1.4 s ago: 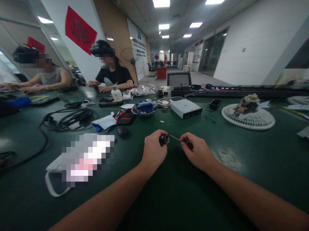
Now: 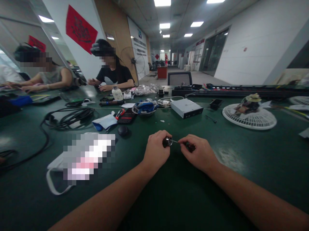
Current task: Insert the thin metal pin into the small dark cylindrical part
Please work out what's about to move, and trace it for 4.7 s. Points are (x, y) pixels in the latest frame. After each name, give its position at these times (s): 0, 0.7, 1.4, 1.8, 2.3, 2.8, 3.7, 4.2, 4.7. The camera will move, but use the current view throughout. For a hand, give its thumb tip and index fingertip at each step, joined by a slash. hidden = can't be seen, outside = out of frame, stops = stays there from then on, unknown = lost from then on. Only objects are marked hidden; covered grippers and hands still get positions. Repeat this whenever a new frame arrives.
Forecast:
thin metal pin tool with dark handle: (183, 144) (182, 146) (182, 146) (183, 146) (184, 146) (184, 144) (192, 135) (196, 134) (198, 134)
left hand: (165, 145)/(171, 140) (166, 146)/(172, 141) (166, 145)/(171, 141) (166, 146)/(172, 142) (167, 146)/(173, 142) (167, 146)/(174, 142) (169, 141)/(172, 132) stops
right hand: (183, 146)/(179, 144) (182, 149)/(178, 148) (183, 148)/(178, 147) (182, 149)/(178, 148) (183, 149)/(179, 148) (185, 144)/(182, 145) (185, 141)/(193, 145) (189, 135)/(187, 139) (185, 134)/(195, 140)

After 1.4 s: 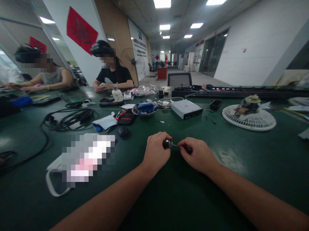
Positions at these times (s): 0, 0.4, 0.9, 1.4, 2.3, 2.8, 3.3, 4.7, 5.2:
thin metal pin tool with dark handle: (182, 146) (182, 146) (184, 146) (184, 144) (192, 135) (196, 134) (197, 134) stops
left hand: (166, 145)/(171, 141) (166, 146)/(172, 142) (167, 146)/(173, 142) (167, 146)/(174, 142) (169, 141)/(172, 132) stops
right hand: (183, 148)/(178, 147) (182, 149)/(178, 148) (183, 149)/(178, 148) (185, 145)/(182, 145) (185, 141)/(192, 145) (189, 135)/(187, 139) (185, 134)/(195, 141) (182, 142)/(196, 139) (183, 143)/(196, 139)

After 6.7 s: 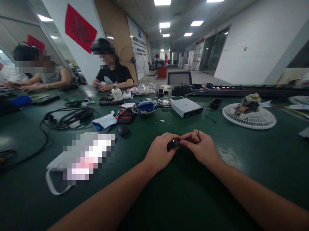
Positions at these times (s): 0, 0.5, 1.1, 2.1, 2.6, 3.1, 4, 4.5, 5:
small dark cylindrical part: (174, 144) (174, 146) (174, 148) (169, 136) (169, 138) (169, 139) (168, 142) stops
thin metal pin tool with dark handle: (199, 137) (194, 138) (192, 140) hidden hidden (175, 138) (183, 143) stops
left hand: (176, 148)/(180, 139) (177, 150)/(181, 142) (176, 151)/(181, 144) (170, 140)/(171, 130) (172, 141)/(173, 132) unknown
right hand: (182, 142)/(196, 142) (180, 144)/(192, 145) (179, 146)/(192, 148) unknown

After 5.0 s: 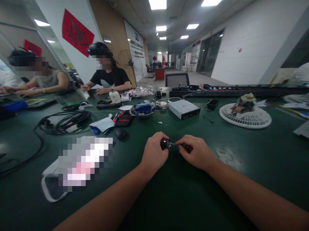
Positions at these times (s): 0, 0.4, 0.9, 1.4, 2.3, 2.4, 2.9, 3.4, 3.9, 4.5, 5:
small dark cylindrical part: (166, 144) (166, 144) (164, 140) (163, 135) (171, 144) (171, 145) (171, 147) (172, 149) (174, 150) (165, 145) (166, 147)
thin metal pin tool with dark handle: (181, 146) (181, 144) (182, 141) (182, 143) (188, 139) (186, 140) (183, 144) (183, 144) (183, 142) (180, 145) (179, 149)
left hand: (163, 146)/(168, 141) (164, 146)/(169, 141) (164, 144)/(168, 138) (166, 139)/(165, 130) (175, 149)/(175, 139) (175, 150)/(175, 141) (173, 150)/(177, 144) (175, 151)/(180, 145) (179, 156)/(182, 147) (170, 145)/(170, 144) (164, 146)/(171, 145)

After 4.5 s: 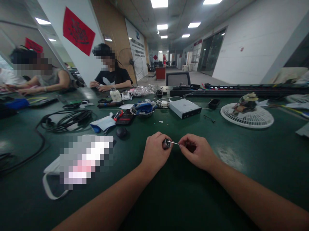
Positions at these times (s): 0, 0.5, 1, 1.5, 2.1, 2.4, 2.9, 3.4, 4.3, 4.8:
small dark cylindrical part: (166, 144) (166, 146) (166, 146) (166, 146) (166, 147) (164, 141) (165, 142) (171, 149) (174, 155) (164, 142)
thin metal pin tool with dark handle: (181, 144) (179, 149) (179, 148) (180, 145) (177, 150) (177, 155) (184, 146) (183, 148) (180, 151) (181, 144)
small round metal cap: hidden hidden hidden (167, 146) (173, 158) (173, 153) (172, 144) (172, 149) (167, 144) (165, 142)
left hand: (171, 144)/(171, 143) (165, 145)/(171, 144) (164, 146)/(170, 145) (164, 145)/(170, 145) (164, 146)/(171, 146) (167, 140)/(167, 137) (171, 143)/(168, 141) (174, 151)/(172, 150) (174, 156)/(176, 154) (166, 143)/(167, 142)
right hand: (181, 147)/(179, 146) (180, 151)/(177, 151) (179, 150)/(176, 150) (179, 148)/(176, 147) (178, 152)/(175, 151) (171, 163)/(174, 158) (176, 147)/(175, 144) (176, 150)/(174, 149) (177, 155)/(182, 153) (179, 146)/(179, 145)

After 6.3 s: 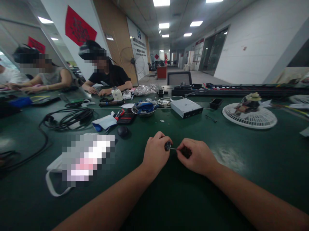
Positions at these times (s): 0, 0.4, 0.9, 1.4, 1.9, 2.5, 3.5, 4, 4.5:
small dark cylindrical part: (168, 146) (168, 146) (169, 147) (166, 143) (168, 144) (174, 151) (166, 141) (166, 144) (167, 146)
thin metal pin tool with dark handle: (180, 150) (180, 150) (181, 147) (181, 146) (184, 146) (184, 148) (182, 143) (180, 149) (180, 149)
small round metal cap: (168, 147) (169, 147) (171, 148) (175, 166) (174, 146) hidden (167, 141) (166, 144) (167, 146)
left hand: (165, 145)/(171, 145) (166, 145)/(171, 146) (167, 145)/(172, 146) (167, 143)/(170, 142) (173, 143)/(171, 144) (176, 152)/(175, 151) (170, 141)/(169, 141) (171, 144)/(170, 143) (170, 144)/(171, 144)
right hand: (179, 152)/(180, 152) (179, 152)/(179, 153) (179, 149)/(178, 151) (176, 154)/(180, 154) (176, 151)/(175, 148) (176, 151)/(178, 149) (182, 144)/(179, 143) (179, 151)/(176, 150) (179, 152)/(176, 151)

